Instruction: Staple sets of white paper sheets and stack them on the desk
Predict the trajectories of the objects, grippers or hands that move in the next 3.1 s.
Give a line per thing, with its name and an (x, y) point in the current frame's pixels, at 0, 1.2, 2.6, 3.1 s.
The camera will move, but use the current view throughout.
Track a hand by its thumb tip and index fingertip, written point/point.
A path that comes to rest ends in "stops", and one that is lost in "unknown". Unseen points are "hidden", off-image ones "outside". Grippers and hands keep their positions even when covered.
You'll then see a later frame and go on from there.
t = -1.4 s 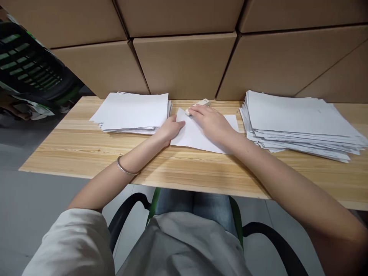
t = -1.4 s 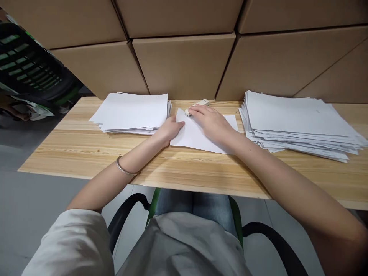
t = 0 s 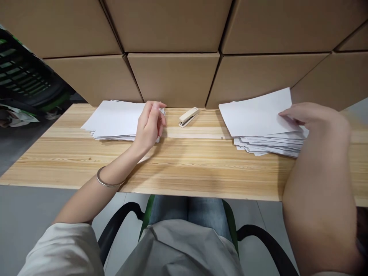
left hand: (158, 101)/(165, 108) (163, 123)/(155, 117) (145, 123)/(137, 120) (134, 119)/(136, 125)

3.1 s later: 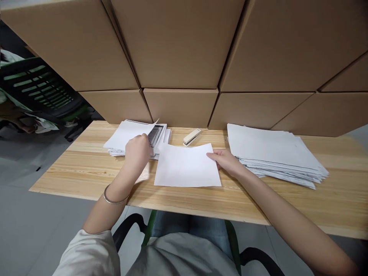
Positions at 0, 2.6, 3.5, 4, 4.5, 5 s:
white paper set: (187, 166) (185, 165) (204, 146) (205, 148) (205, 148) (208, 148)
left hand: (146, 140)/(147, 144) (216, 177)/(216, 176) (181, 146)/(182, 146) (180, 147)/(181, 147) (180, 146)/(181, 146) (183, 149)/(184, 151)
right hand: (206, 156)/(206, 160) (206, 155)/(208, 161) (225, 146)/(227, 146) (224, 146)/(227, 153) (224, 146)/(230, 156) (225, 144)/(226, 148)

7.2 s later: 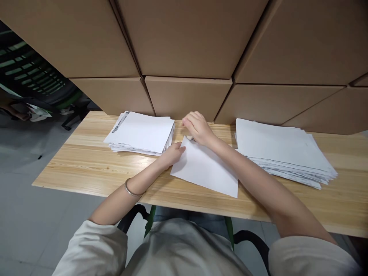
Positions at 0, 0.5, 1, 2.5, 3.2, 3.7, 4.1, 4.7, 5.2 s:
white paper set: (204, 169) (206, 143) (219, 142) hidden (281, 143) stops
white paper set: hidden hidden hidden (139, 130) (138, 129) (164, 135) (195, 150) (210, 148) (211, 150)
cream stapler: (194, 134) hidden hidden (206, 130) stops
left hand: (187, 148)/(187, 150) (176, 133)/(179, 131) (186, 136)/(187, 133) (172, 130)/(171, 124) (162, 131)/(163, 135) (185, 145)/(182, 149) (196, 154)/(196, 147) (186, 137)/(181, 143) (188, 141)/(182, 143)
right hand: (185, 119)/(184, 128) (235, 132)/(226, 134) (201, 162)/(186, 151) unknown

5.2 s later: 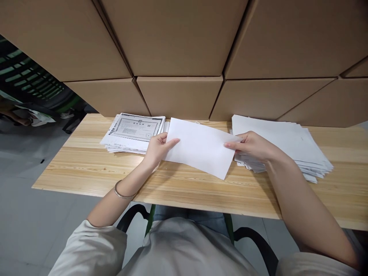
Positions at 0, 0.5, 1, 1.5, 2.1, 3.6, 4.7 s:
white paper set: (201, 147) (201, 147) (201, 146) (205, 151) (200, 146) (201, 149) (200, 170)
left hand: (181, 140)/(176, 142) (181, 139)/(170, 121) (178, 139)/(172, 124) (176, 145)/(185, 143) (175, 134)/(172, 124) (176, 134)/(176, 134) (181, 149)/(179, 152)
right hand: (223, 146)/(225, 152) (226, 145)/(229, 151) (227, 144)/(229, 152) (228, 146)/(235, 152) (226, 137)/(224, 143) unknown

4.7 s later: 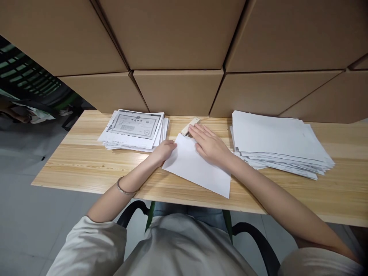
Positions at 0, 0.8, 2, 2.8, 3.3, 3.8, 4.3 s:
white paper set: (198, 167) (198, 165) (232, 128) (267, 134) (272, 137) stops
white paper set: (135, 125) (135, 125) (135, 125) (135, 125) (131, 125) (130, 125) (197, 121)
left hand: (180, 145)/(178, 149) (180, 143)/(179, 148) (178, 134)/(180, 134) (158, 125)/(155, 123) (157, 132)/(152, 130) (151, 132)/(153, 137) (158, 126)/(159, 130)
right hand: (197, 143)/(187, 129) (191, 144)/(182, 132) (225, 149)/(210, 133) (248, 140)/(241, 138) (196, 156)/(190, 158) (196, 156)/(190, 158) (218, 132)/(208, 126)

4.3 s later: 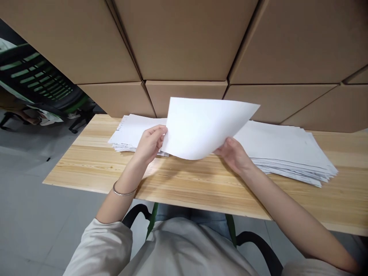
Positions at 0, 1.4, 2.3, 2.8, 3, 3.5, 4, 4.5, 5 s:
white paper set: (204, 126) (195, 146) (207, 140) (210, 150) (206, 171) stops
left hand: (167, 130)/(167, 134) (209, 166)/(213, 166) (184, 138)/(182, 132) (187, 141)/(188, 143) (191, 151)/(190, 155) (185, 152)/(186, 154) (183, 148)/(181, 150) stops

